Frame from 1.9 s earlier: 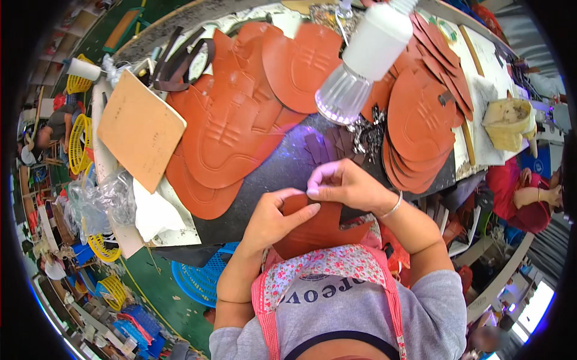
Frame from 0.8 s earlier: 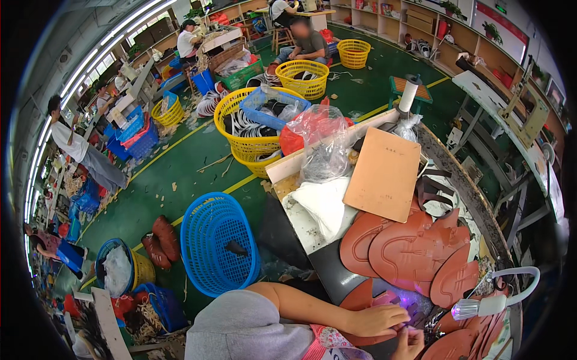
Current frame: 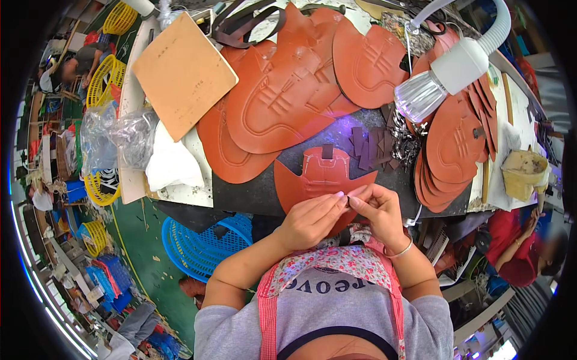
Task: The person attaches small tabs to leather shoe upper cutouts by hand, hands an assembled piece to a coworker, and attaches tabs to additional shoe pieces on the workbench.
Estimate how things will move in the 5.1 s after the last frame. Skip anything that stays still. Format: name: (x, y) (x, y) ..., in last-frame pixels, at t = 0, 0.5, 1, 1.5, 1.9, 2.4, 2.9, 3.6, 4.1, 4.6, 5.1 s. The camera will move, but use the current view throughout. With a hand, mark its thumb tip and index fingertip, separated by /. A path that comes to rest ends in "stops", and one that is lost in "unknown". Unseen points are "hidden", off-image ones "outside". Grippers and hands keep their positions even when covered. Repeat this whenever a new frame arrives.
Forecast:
reddish-brown leather shoe upper: (323, 186) (322, 198) (320, 201) (322, 205) (322, 211) (323, 212) (324, 215) (324, 218) (354, 205) (407, 181) (470, 147)
small dark brown tab: (327, 152) (327, 157) (326, 163) (325, 170) (327, 180) (327, 174) (332, 180) hidden hidden hidden (487, 134)
small metal buckle: (347, 200) (328, 174) (327, 179) (329, 184) (330, 191) (331, 185) (334, 190) hidden hidden hidden hidden
left hand: (338, 211)/(342, 200) (315, 167)/(306, 167) (316, 178)/(306, 170) (324, 192)/(311, 177) (326, 195)/(316, 181) (325, 189)/(319, 175) (330, 193)/(323, 180) (328, 193)/(321, 184) (353, 202)/(348, 190) unknown
right hand: (353, 199)/(355, 202) (335, 177)/(336, 170) (334, 181)/(337, 177) (334, 186)/(337, 181) (338, 186)/(346, 168) (345, 186)/(349, 174) (339, 190)/(350, 178) (337, 191)/(343, 181) (366, 198)/(372, 182) (487, 142)/(499, 138) (348, 147)/(354, 141)

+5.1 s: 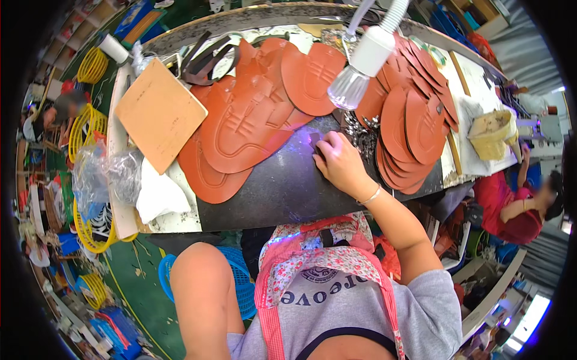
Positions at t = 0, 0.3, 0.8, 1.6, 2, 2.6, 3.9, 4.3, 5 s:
reddish-brown leather shoe upper: (242, 124) (242, 124) (256, 127) (304, 228) (309, 232) (290, 229) (311, 219) stops
small dark brown tab: (316, 140) (325, 138) (332, 151) (313, 201) (327, 198) (326, 208) (317, 190) (318, 191) (315, 194)
right hand: (318, 153)/(322, 147) (333, 146)/(333, 142) (336, 156)/(338, 152) (321, 198)/(323, 192) (319, 198)/(330, 194) (323, 215)/(323, 211) (322, 188)/(324, 189) (321, 186)/(324, 188) (314, 192)/(316, 190)

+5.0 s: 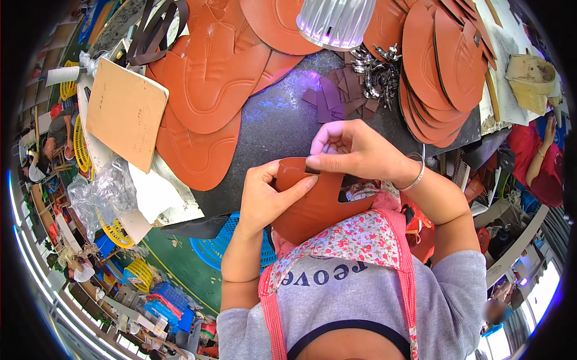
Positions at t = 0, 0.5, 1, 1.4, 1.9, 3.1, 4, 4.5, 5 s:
reddish-brown leather shoe upper: (312, 205) (315, 208) (322, 162) (308, 161) (308, 161) (316, 177) (317, 190) stops
small dark brown tab: (313, 167) (313, 170) (293, 112) (301, 113) (301, 113) (310, 123) (310, 143) (315, 147) (323, 153)
small metal buckle: hidden hidden hidden (322, 145) (333, 186) (310, 138) (313, 155) (316, 154) (323, 159)
left hand: (313, 181)/(310, 167) (312, 182)/(307, 169) (296, 128)/(261, 106) (324, 172)/(304, 147) (329, 195)/(324, 182) (300, 141)/(295, 137) (309, 161)/(298, 146) (309, 162)/(299, 149) (313, 166)/(304, 154)
right hand: (312, 164)/(316, 160) (311, 164)/(313, 162) (378, 57)/(379, 55) (329, 141)/(321, 144) (335, 184)/(334, 186) (320, 137)/(319, 130) (326, 156)/(327, 138) (324, 155)/(331, 141) (325, 161)/(332, 143)

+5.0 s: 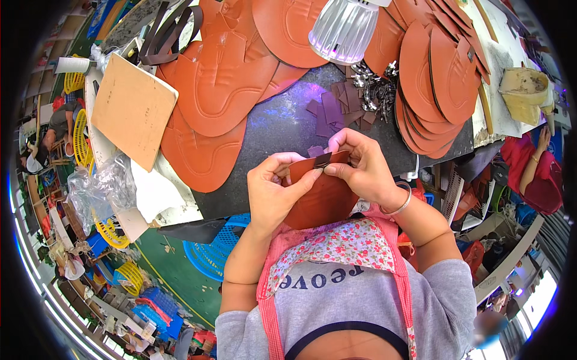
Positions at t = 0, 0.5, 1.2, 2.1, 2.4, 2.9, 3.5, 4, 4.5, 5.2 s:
reddish-brown leather shoe upper: (320, 193) (331, 183) (449, 67) stops
reddish-brown leather shoe upper: (223, 84) (223, 84) (203, 87) (310, 189) (313, 192) (304, 204) (275, 206) (293, 201) (302, 208) (304, 208)
small dark brown tab: (323, 159) (335, 147) (468, 45) stops
small dark brown tab: hidden hidden hidden (326, 150) (322, 153) (327, 162) (321, 177) (311, 185) (311, 172) (310, 172)
small metal buckle: (322, 166) (336, 159) hidden hidden hidden hidden hidden hidden hidden hidden
left hand: (313, 173)/(304, 161) (309, 165)/(293, 143) (205, 133)/(199, 121) (324, 174)/(297, 144) (324, 177)/(304, 156) (296, 177)/(307, 171) (288, 183)/(291, 166) (295, 189)/(277, 160) (307, 185)/(292, 181) (307, 187)/(294, 181)
right hand: (324, 168)/(331, 152) (344, 160)/(353, 134) (360, 111)/(356, 100) (334, 161)/(334, 153) (328, 156)/(332, 149) (326, 163)/(335, 155) (320, 183)/(321, 180) (315, 187)/(319, 182) (318, 171)/(323, 170) (315, 170)/(321, 167)

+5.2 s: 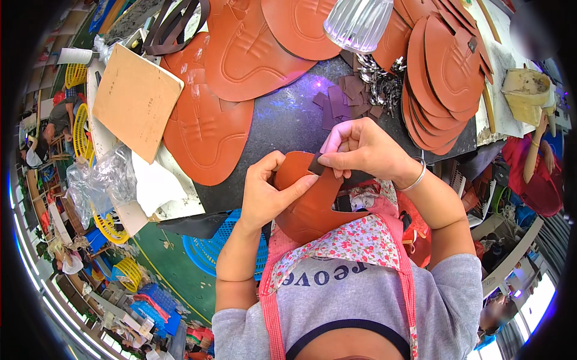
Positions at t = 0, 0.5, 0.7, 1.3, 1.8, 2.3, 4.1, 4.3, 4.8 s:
reddish-brown leather shoe upper: (311, 200) (309, 197) (312, 194) (309, 153) (320, 162) (314, 169) (313, 173) (315, 174) (321, 184)
small dark brown tab: (317, 164) (312, 155) (314, 153) (291, 109) (304, 123) (290, 134) (308, 125) (309, 128) (315, 146)
small metal buckle: hidden hidden hidden hidden hidden hidden (307, 141) (309, 146) (317, 157)
left hand: (314, 179)/(300, 173) (306, 171)/(297, 159) (311, 166)/(297, 162) (293, 123)/(283, 124) (305, 139)/(288, 135) (297, 149)/(293, 144) (293, 138)/(286, 138) (296, 143)/(286, 141) (316, 165)/(301, 150)
right hand: (322, 161)/(329, 159) (317, 149)/(325, 150) (319, 146)/(324, 135) (391, 70)/(393, 68) (388, 72)/(389, 67) (348, 110)/(358, 103) (316, 143)/(313, 140) (318, 146)/(315, 143) (322, 159)/(325, 143)

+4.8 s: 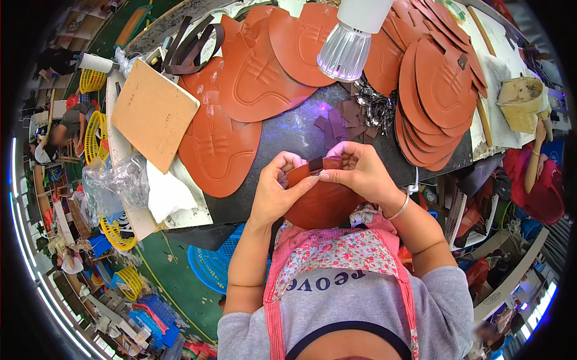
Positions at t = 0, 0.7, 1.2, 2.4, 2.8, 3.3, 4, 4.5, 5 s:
reddish-brown leather shoe upper: (320, 198) (320, 199) (321, 201) (323, 197) (325, 197) (330, 198) (365, 174) (446, 80) (448, 80)
reddish-brown leather shoe upper: (303, 45) (303, 45) (303, 45) (303, 45) (303, 45) (303, 45) (303, 45) (301, 34) (281, 182)
small dark brown tab: (316, 164) (314, 160) (314, 165) (316, 161) (319, 161) (323, 163) (386, 137) (468, 64) (471, 64)
small metal buckle: (317, 174) (317, 171) (316, 174) (322, 171) (325, 170) (329, 173) hidden hidden hidden
left hand: (316, 181)/(302, 167) (312, 177)/(305, 163) (311, 180)/(302, 166) (318, 176)/(317, 168) (322, 175)/(322, 165) (325, 178)/(323, 173) (338, 151)/(324, 125) (301, 54)/(279, 50) (258, 209)/(241, 189)
right hand: (321, 175)/(325, 161) (330, 168)/(330, 161) (324, 177)/(333, 164) (324, 159)/(322, 153) (326, 155)/(324, 151) (330, 151)/(328, 142) (387, 153)/(390, 130) (419, 68)/(428, 61) (342, 80)/(342, 77)

